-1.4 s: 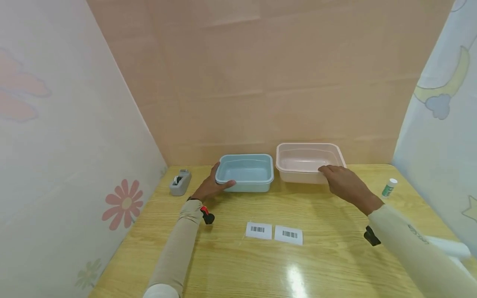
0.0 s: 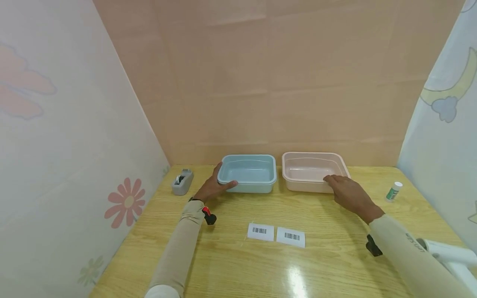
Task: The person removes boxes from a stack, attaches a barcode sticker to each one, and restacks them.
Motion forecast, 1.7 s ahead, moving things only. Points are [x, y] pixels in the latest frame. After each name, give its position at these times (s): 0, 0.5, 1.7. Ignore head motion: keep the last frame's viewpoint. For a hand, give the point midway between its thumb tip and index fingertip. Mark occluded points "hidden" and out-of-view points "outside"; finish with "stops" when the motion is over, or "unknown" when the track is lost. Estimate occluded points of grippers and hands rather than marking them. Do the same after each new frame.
right hand: [337, 186] [336, 186] [301, 211]

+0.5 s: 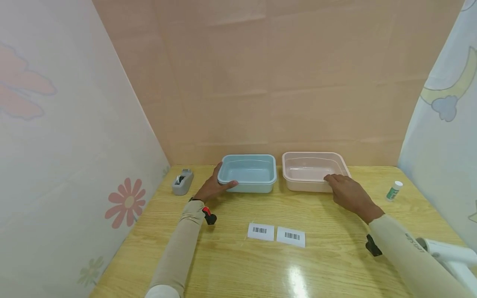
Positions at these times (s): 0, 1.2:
right hand: [336, 185] [302, 210]

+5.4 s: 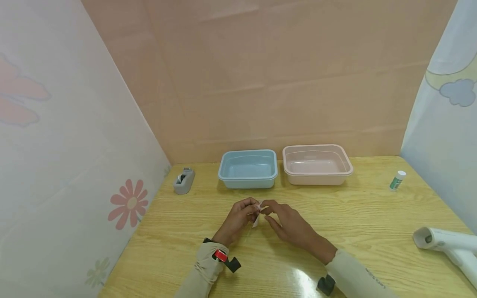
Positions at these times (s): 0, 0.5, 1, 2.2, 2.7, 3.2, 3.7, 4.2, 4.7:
barcode sticker: [258, 214] [261, 213] [262, 220] [258, 205] [251, 193] [246, 188] stops
white sticker backing paper: hidden [254, 224] [256, 226] [254, 237] stops
left hand: [262, 209] [262, 214] [256, 218] [239, 231] [241, 204] [236, 186] stops
right hand: [267, 215] [272, 217] [273, 216] [275, 204] [268, 194] [261, 186] stops

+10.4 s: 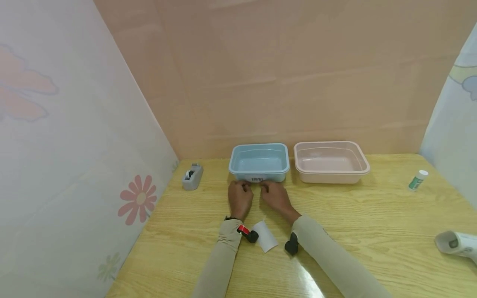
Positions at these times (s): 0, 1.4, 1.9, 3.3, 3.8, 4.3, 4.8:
left hand: [252, 187] [252, 185] [252, 185] [250, 179] [254, 178] [249, 178] [253, 185]
right hand: [265, 188] [265, 191] [263, 188] [264, 181] [263, 180] [270, 179] [280, 201]

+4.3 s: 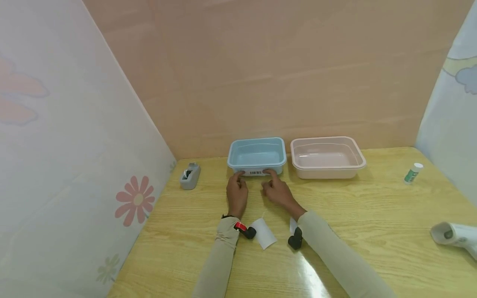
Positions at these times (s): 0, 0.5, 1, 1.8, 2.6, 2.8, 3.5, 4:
barcode sticker: [294, 224] [294, 224] [307, 228] [312, 208] [308, 208] [303, 207] [300, 198] [333, 167]
white sticker backing paper: hidden hidden hidden hidden hidden hidden [284, 203] [259, 230]
left hand: [247, 176] [251, 183] [275, 195] [298, 199] [298, 199] [297, 199] [280, 203] [266, 216]
right hand: [267, 177] [278, 198] [299, 228] [307, 198] [302, 198] [300, 197] [311, 196] [352, 163]

